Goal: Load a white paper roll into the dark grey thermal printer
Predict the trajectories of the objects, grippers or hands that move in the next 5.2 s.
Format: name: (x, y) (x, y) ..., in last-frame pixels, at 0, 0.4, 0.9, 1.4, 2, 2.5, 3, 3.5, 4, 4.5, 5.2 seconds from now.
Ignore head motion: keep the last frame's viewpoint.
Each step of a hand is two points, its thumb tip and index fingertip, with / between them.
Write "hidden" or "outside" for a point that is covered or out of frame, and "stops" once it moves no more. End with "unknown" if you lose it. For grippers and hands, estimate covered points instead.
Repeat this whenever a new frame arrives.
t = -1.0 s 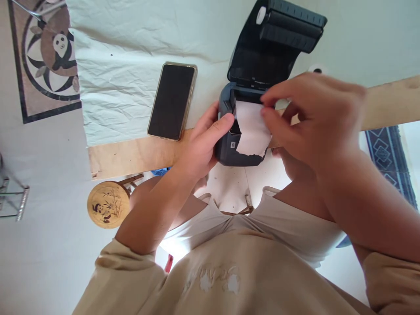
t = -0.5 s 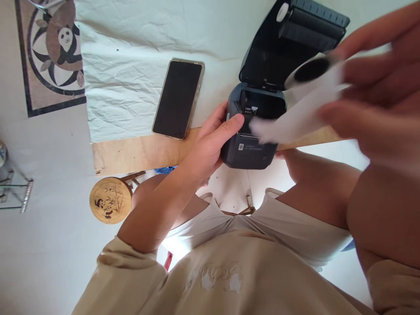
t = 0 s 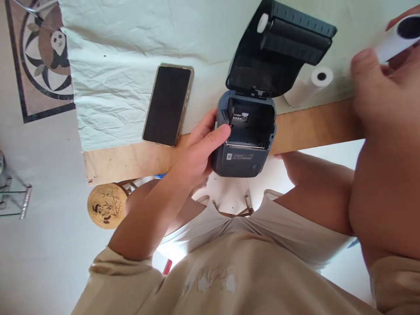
thin white paper roll with wide black core: (392, 44) (368, 54) stops
white paper roll with narrow core: (308, 87) (308, 87) (323, 83) (274, 117) (254, 139) (248, 137) (251, 138) (246, 154) (242, 164) (244, 163) (246, 159)
left hand: (232, 118)/(240, 112) (233, 116)/(243, 114) (232, 117)/(240, 112) (231, 117)/(241, 113) (227, 129)/(238, 111) (247, 151)/(226, 94) (248, 159)/(229, 96) (245, 148)/(223, 97) (238, 134)/(233, 107) (241, 140)/(232, 107) (217, 109)/(235, 107)
right hand: (343, 70)/(366, 35) (322, 94)/(340, 47) (321, 97)/(316, 53) (256, 131)/(281, 120) (258, 146)/(265, 157) (259, 141)/(262, 137) unknown

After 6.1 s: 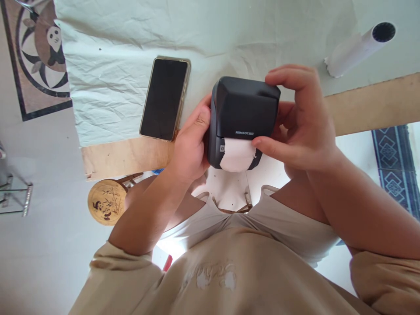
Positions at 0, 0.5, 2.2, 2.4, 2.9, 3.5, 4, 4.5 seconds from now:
thin white paper roll with wide black core: (360, 50) (360, 50) (360, 50) (358, 47) (317, 73) (248, 117) (247, 128) (242, 142)
white paper roll with narrow core: (238, 154) (247, 127) (300, 75) stops
left hand: (209, 101)/(227, 109) (229, 108)/(236, 98) (227, 112)/(236, 98) (228, 112)/(237, 98) (230, 112)/(238, 100) (231, 114)/(235, 97) (243, 139)/(230, 93) (238, 138)/(229, 99)
right hand: (250, 144)/(262, 84) (301, 92)/(307, 98) (349, 64)/(391, 3) (335, 75)/(361, 28) unknown

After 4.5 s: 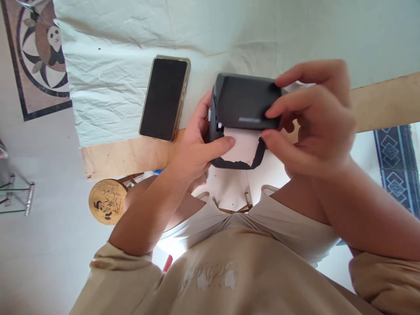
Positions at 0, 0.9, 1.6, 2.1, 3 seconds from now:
thin white paper roll with wide black core: (241, 144) (244, 156) stops
black smartphone in clear case: (165, 98) (165, 98) (171, 89) (166, 104) (166, 105)
left hand: (238, 139)/(229, 99) (208, 105)/(207, 72) (178, 110)/(146, 53) (129, 85)/(131, 69) (158, 117)/(137, 81)
right hand: (265, 133)/(268, 115) (250, 142)/(262, 83) (251, 138)/(262, 79) stops

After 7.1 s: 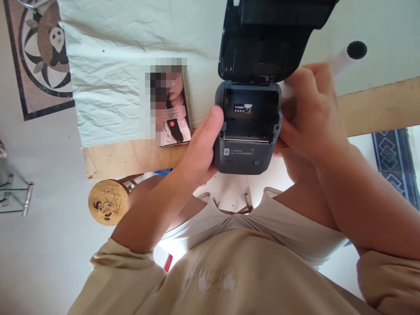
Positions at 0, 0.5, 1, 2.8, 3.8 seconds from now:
dark grey thermal printer: (249, 116) (250, 115) (249, 118) (251, 124) (253, 126)
white paper roll with narrow core: (287, 91) hidden hidden (247, 162) (248, 163)
left hand: (202, 103)/(244, 110) (204, 103)/(245, 109) (231, 105)/(241, 110) (240, 128)/(236, 105) (214, 103)/(250, 111)

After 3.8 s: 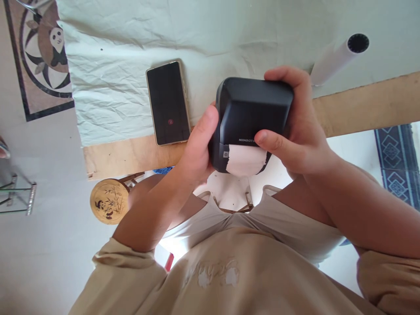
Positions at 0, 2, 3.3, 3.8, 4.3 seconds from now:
dark grey thermal printer: (251, 123) (246, 111) (247, 111) (249, 110) (249, 115)
thin white paper roll with wide black core: (340, 60) (340, 60) (334, 59) (317, 71) (279, 96)
white paper roll with narrow core: (246, 160) (353, 65) (299, 94) (299, 94) hidden
left hand: (211, 99)/(248, 107) (221, 104)/(241, 109) (218, 102)/(242, 109) (219, 108)/(241, 112) (227, 103)/(241, 106)
right hand: (252, 141)/(263, 81) (328, 62)/(316, 78) (320, 90)/(333, 37) unknown

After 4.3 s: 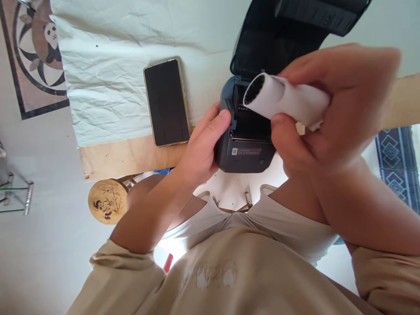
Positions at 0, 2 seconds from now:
thin white paper roll with wide black core: (286, 99) (250, 135)
left hand: (228, 103)/(242, 106) (248, 130)/(229, 91)
right hand: (270, 115)/(271, 87) (272, 124)/(301, 69)

